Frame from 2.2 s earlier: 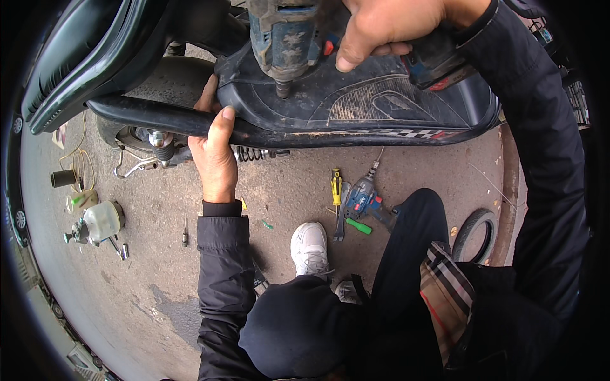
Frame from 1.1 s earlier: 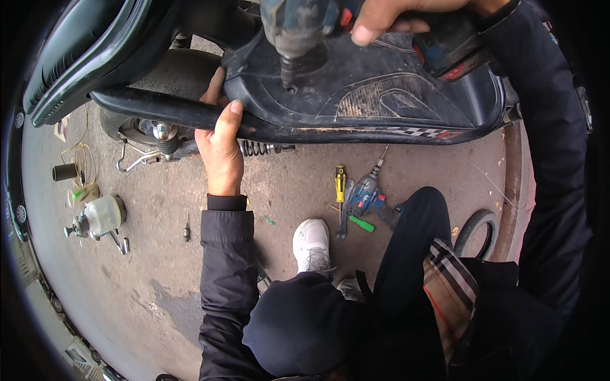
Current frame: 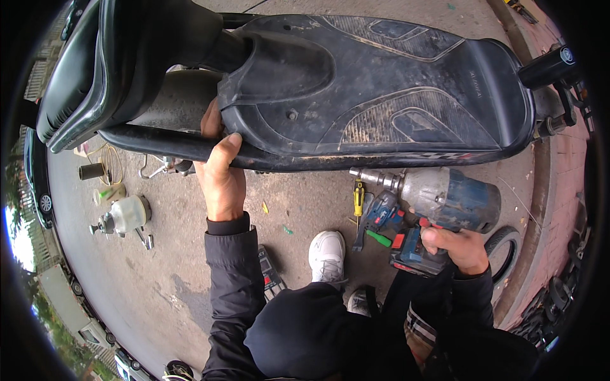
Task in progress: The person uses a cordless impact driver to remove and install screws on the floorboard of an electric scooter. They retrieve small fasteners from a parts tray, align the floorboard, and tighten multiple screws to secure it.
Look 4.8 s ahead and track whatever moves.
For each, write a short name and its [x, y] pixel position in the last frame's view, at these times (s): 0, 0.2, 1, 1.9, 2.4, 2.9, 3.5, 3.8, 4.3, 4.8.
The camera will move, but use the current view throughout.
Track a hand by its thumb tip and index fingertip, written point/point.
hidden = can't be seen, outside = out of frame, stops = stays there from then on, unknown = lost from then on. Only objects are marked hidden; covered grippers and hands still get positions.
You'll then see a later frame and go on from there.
large blue-grey cordless impact driver with socket: [438, 211] [437, 216] [410, 152] [413, 109] [442, 133] [399, 248] [358, 239] [346, 241] [371, 240] [387, 250]
small metal nut: hidden hidden hidden hidden hidden hidden [242, 207] [278, 228] [287, 219] [300, 207]
left hand: [230, 140]/[224, 100] [232, 137]/[222, 97] [235, 134]/[219, 96] [239, 133]/[223, 94] [239, 131]/[222, 93] [233, 134]/[225, 96] [239, 215]/[240, 201] [278, 229]/[276, 223] [290, 211]/[286, 207] [293, 214]/[297, 204]
right hand: [424, 234]/[426, 221] [422, 238]/[424, 222] [387, 187]/[390, 158] [384, 161]/[387, 124] [413, 183]/[420, 142] [381, 265]/[383, 252] [374, 266]/[368, 227] [365, 258]/[357, 225] [365, 263]/[365, 255] [375, 270]/[375, 253]

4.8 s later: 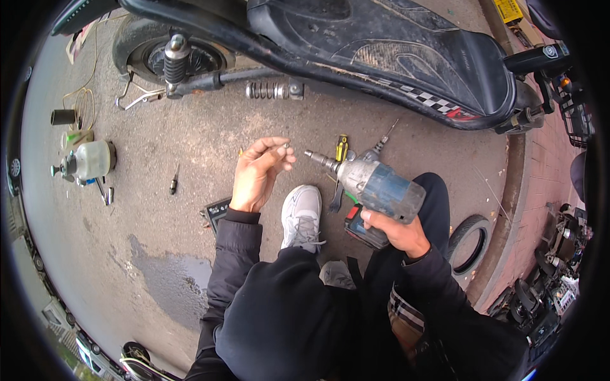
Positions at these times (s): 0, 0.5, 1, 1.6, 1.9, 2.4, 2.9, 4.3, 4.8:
large blue-grey cordless impact driver with socket: [377, 195] [386, 191] [390, 195] [382, 192] [372, 191] [295, 178] [288, 154] stops
small metal nut: [286, 146] [304, 150] [303, 153] [294, 152] [287, 160] [261, 166] [249, 162] hidden [386, 191]
thin metal bolt: [331, 177] [331, 177] [331, 177] hidden hidden hidden hidden [332, 179] [387, 201]
left hand: [277, 152]/[283, 143] [296, 151]/[306, 146] [295, 152]/[305, 153] [287, 146]/[294, 167] [283, 154]/[291, 171] [257, 165]/[256, 160] [244, 165]/[245, 158] [180, 129]/[188, 110] [390, 203]/[386, 181]
right hand: [365, 216]/[364, 199] [374, 211]/[371, 198] [380, 213]/[370, 198] [374, 210]/[366, 193] [368, 206]/[365, 197] [319, 190]/[307, 156] [300, 160]/[280, 146] [327, 206]/[329, 192] [388, 243]/[397, 202]

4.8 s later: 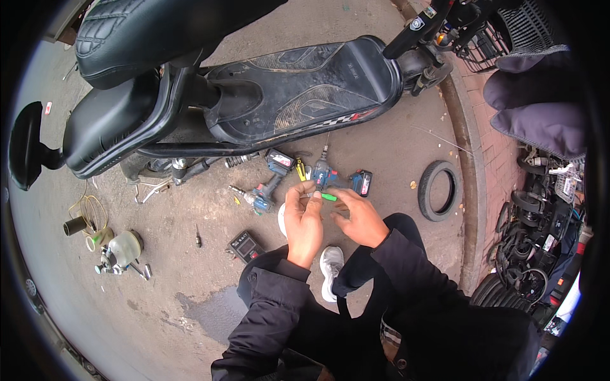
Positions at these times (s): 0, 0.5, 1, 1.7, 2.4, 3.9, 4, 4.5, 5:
left hand: [319, 198]/[315, 187] [254, 356]/[252, 344] outside outside unknown
right hand: [333, 217]/[329, 193] [434, 319]/[434, 290] [465, 336]/[473, 305] [91, 360]/[40, 271] unknown

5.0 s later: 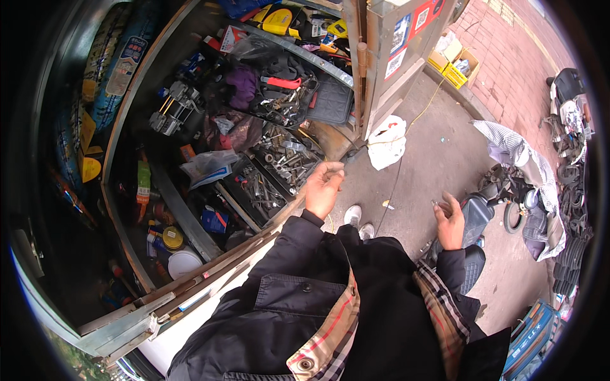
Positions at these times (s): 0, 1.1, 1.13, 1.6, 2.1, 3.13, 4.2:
black parts tray of fasteners: [272, 93] [272, 93] [272, 93] [272, 93] [275, 95] [338, 194] [466, 87]
thin metal bolt: [436, 204] [372, 175] [365, 172] [344, 185] hidden hidden hidden
bundle of black straps: [276, 76] [249, 80] [250, 79] [254, 77] [254, 77] [342, 172] [477, 78]
purple cloth: [242, 86] hidden hidden hidden hidden [316, 168] [464, 57]
left hand: [337, 171]/[339, 165] [243, 97]/[242, 92] [242, 98]/[241, 93] [294, 97]/[299, 85] [240, 103]/[238, 100] [308, 215]/[318, 207] [453, 74]/[448, 69]
right hand: [437, 210]/[445, 194] [374, 186]/[374, 167] [367, 180]/[367, 161] [340, 191]/[346, 172] [310, 126]/[323, 120] [378, 226]/[378, 223] [475, 125]/[473, 124]

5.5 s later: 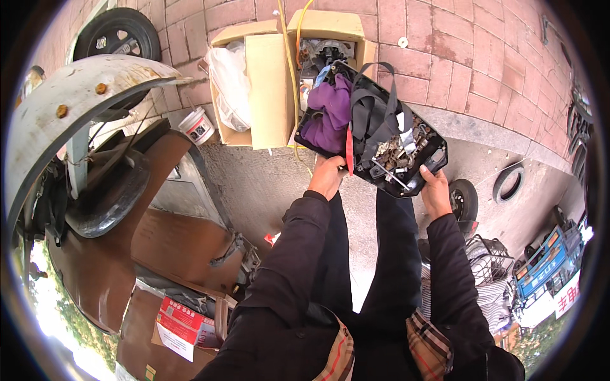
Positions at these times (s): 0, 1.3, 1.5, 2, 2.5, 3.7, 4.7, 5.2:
black parts tray of fasteners: [372, 131] [376, 132] [376, 131] [327, 116] [314, 102] stops
bundle of black straps: [372, 110] [378, 116] [372, 115] [306, 100] [294, 87] [268, 91] stops
purple cloth: [329, 114] [339, 118] [331, 117] [266, 118] [255, 101] [270, 134] stops
left hand: [345, 158]/[344, 145] [325, 110]/[316, 104] [319, 119]/[314, 102] [257, 123]/[256, 109] [257, 124]/[251, 109] [259, 113]/[246, 115] stops
right hand: [423, 166]/[423, 158] [425, 167]/[427, 156] [425, 166]/[427, 155] [400, 124]/[399, 114] [395, 118]/[399, 108] [355, 141]/[356, 132] [320, 109]/[320, 71] [324, 118]/[317, 100]

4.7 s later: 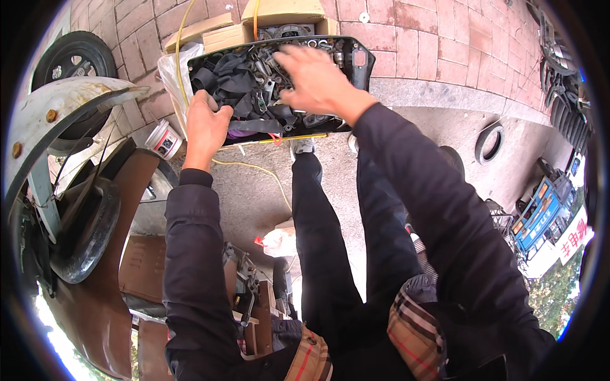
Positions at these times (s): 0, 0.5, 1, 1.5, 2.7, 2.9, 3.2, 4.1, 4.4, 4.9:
right hand: [287, 95]/[281, 56] [293, 103]/[283, 86] [309, 90]/[310, 77] [311, 65]/[307, 60] [320, 104]/[306, 86] [310, 100]/[302, 84] [305, 87]/[297, 63] [326, 122]/[317, 94] [294, 111]/[289, 79] [323, 140]/[312, 114]

